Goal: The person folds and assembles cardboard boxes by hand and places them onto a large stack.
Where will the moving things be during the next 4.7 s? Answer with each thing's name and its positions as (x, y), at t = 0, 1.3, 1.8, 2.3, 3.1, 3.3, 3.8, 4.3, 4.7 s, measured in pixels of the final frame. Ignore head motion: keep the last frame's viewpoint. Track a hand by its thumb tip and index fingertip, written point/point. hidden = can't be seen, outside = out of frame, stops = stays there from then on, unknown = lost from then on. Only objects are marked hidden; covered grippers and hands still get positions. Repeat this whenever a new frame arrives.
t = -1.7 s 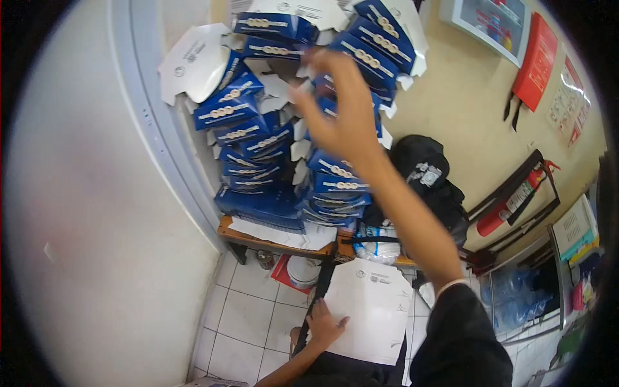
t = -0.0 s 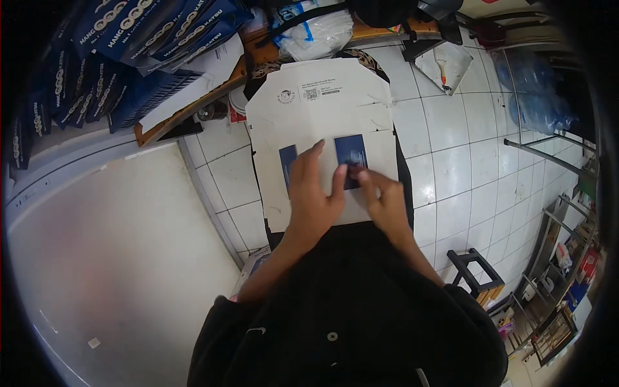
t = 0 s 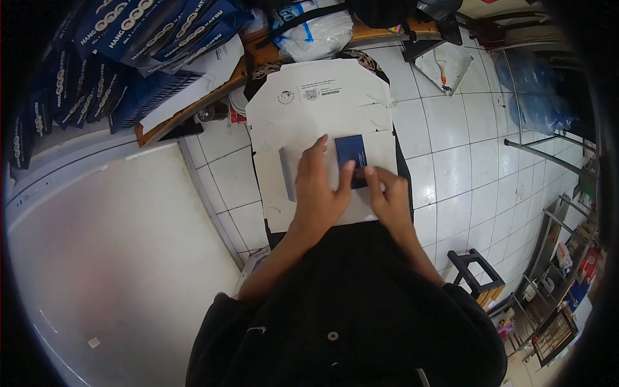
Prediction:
blue and white cardboard box: (324, 140) (305, 77) (296, 80) (280, 83) (272, 82) (294, 111) (273, 141) (273, 139) (267, 159)
left hand: (345, 164)/(325, 138) (317, 78)/(312, 72) (308, 83)/(303, 67) (289, 80)/(286, 65) (289, 150)/(293, 132) (269, 178)/(271, 164) (242, 179)/(238, 175) (243, 177)/(236, 169) (247, 187)/(241, 176)
right hand: (364, 172)/(363, 171) (388, 152)/(383, 130) (362, 133)/(355, 116) (342, 125)/(336, 105) (357, 151)/(346, 123) (347, 103)/(347, 70) (293, 108)/(314, 62) (280, 110)/(292, 74) (276, 160)/(259, 138)

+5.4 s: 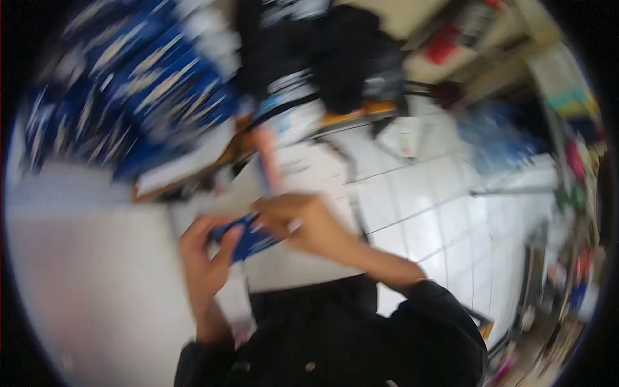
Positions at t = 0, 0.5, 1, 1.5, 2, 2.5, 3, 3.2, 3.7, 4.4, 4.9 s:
blue and white cardboard box: (251, 223) (271, 168) (256, 186) (269, 229) (278, 216) (274, 213) (265, 209) (258, 207) (249, 193) (264, 192) (275, 205)
left hand: (237, 229)/(233, 223) (144, 195)/(129, 174) (238, 234)/(230, 211) (258, 243)/(264, 228) (253, 237)/(255, 220) (251, 231)/(253, 225) (255, 234)/(253, 231) (251, 236)/(248, 229) (196, 214)/(182, 196) (256, 189)/(249, 168) (277, 218)/(268, 193)
right hand: (263, 230)/(257, 209) (304, 206)/(310, 152) (304, 175)/(297, 153) (274, 253)/(257, 233) (266, 235)/(257, 220) (266, 235)/(257, 220) (268, 238)/(258, 229) (267, 238)/(257, 228) (270, 208)/(263, 192) (287, 188)/(288, 180) (290, 200)/(288, 192)

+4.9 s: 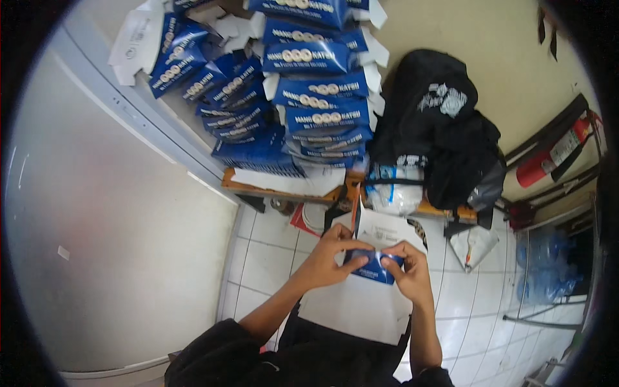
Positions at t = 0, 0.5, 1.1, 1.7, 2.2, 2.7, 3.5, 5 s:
blue and white cardboard box: (369, 259) (351, 227) outside outside hidden hidden hidden hidden
blue and white cardboard box: (356, 298) (356, 298) (356, 298) (356, 298) (364, 271) (373, 273) (373, 272) (368, 270)
left hand: (366, 271)/(370, 248) (323, 266)/(327, 243) (352, 273)/(339, 246) (358, 281)/(346, 254) (336, 279)/(323, 258) (328, 282)/(314, 255) (343, 302)/(341, 274) (382, 285)/(377, 286)
right hand: (383, 262)/(384, 254) (386, 265)/(410, 236) outside unknown

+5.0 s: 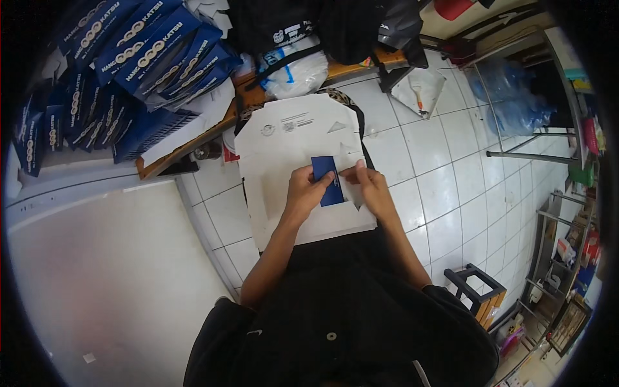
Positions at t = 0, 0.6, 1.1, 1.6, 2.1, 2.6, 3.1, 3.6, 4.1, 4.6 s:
blue and white cardboard box: (305, 166) (303, 130) (274, 125) (269, 124) (292, 158) (288, 166) (294, 154) (294, 144) (293, 167) (287, 174)
left hand: (332, 173)/(328, 176) (289, 123)/(294, 112) (300, 130)/(302, 126) (301, 136)/(306, 125) (273, 193)/(268, 183) (279, 191)/(272, 174) (276, 179)/(238, 137) (288, 174)/(283, 162) (289, 169)/(291, 148) (292, 178)/(286, 152)
right hand: (359, 162)/(345, 177) (366, 204)/(356, 166) (351, 162)/(341, 147) (328, 157)/(323, 142) (308, 136)/(307, 112) (294, 166)/(287, 146) (320, 170)/(316, 126) (339, 107)/(330, 92) (309, 157)/(297, 133) (306, 170)/(296, 162)

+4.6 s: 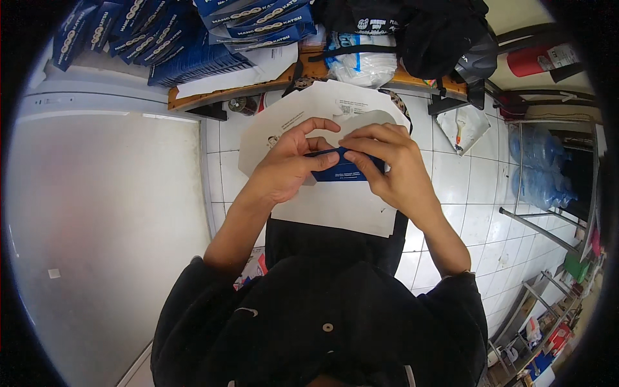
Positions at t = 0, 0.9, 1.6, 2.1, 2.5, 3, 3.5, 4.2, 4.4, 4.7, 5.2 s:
blue and white cardboard box: (334, 155) (334, 143) (313, 153) (108, 46) hidden hidden hidden hidden hidden hidden hidden
blue and white cardboard box: (337, 201) (337, 201) (337, 201) (337, 201) (337, 201) (337, 201) (330, 160) (345, 150) (345, 149) (350, 150) (352, 151)
left hand: (337, 161)/(338, 134) (330, 135)/(325, 110) (322, 192)/(310, 143) (172, 151)/(97, 148) (257, 176)/(214, 144) (275, 175)/(249, 144) (310, 178)/(284, 152) (315, 184)/(287, 156) (334, 195)/(321, 163) (333, 193)/(323, 167) (379, 172)/(367, 162)
right hand: (354, 158)/(348, 146) (361, 142)/(354, 139) (330, 154)/(333, 132) (247, 119)/(276, 34) unknown

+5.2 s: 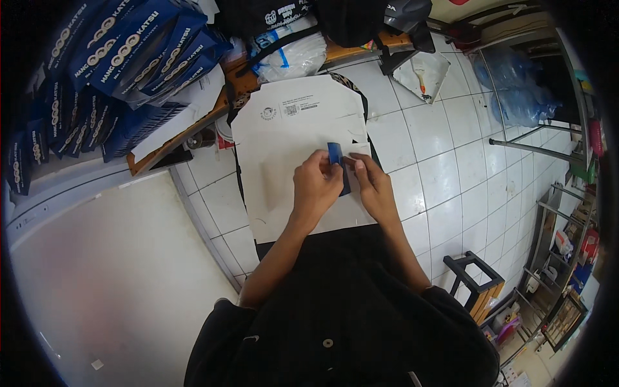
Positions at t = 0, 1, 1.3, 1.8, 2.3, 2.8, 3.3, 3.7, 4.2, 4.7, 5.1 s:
blue and white cardboard box: (305, 157) (283, 139) (269, 144) (287, 150) (286, 178) (273, 146) (273, 152) (304, 175) (284, 115) (275, 156) (274, 174)
left hand: (344, 163)/(329, 156) (262, 143)/(269, 137) (261, 159)/(269, 155) (255, 145)/(257, 131) (234, 183)/(229, 169) (238, 194)/(231, 180) (241, 189)/(238, 175) (234, 175)/(224, 147) (245, 175)/(218, 104) (280, 166)/(282, 153) (272, 160)/(276, 143)
right hand: (357, 162)/(351, 158) (335, 203)/(319, 187) (312, 200)/(302, 184) (301, 182)/(296, 164) (308, 169)/(303, 144) (252, 173)/(247, 144) (265, 194)/(261, 171) (283, 195)/(274, 148) (362, 107)/(344, 76) (279, 147)/(263, 115) (281, 160)/(265, 147)

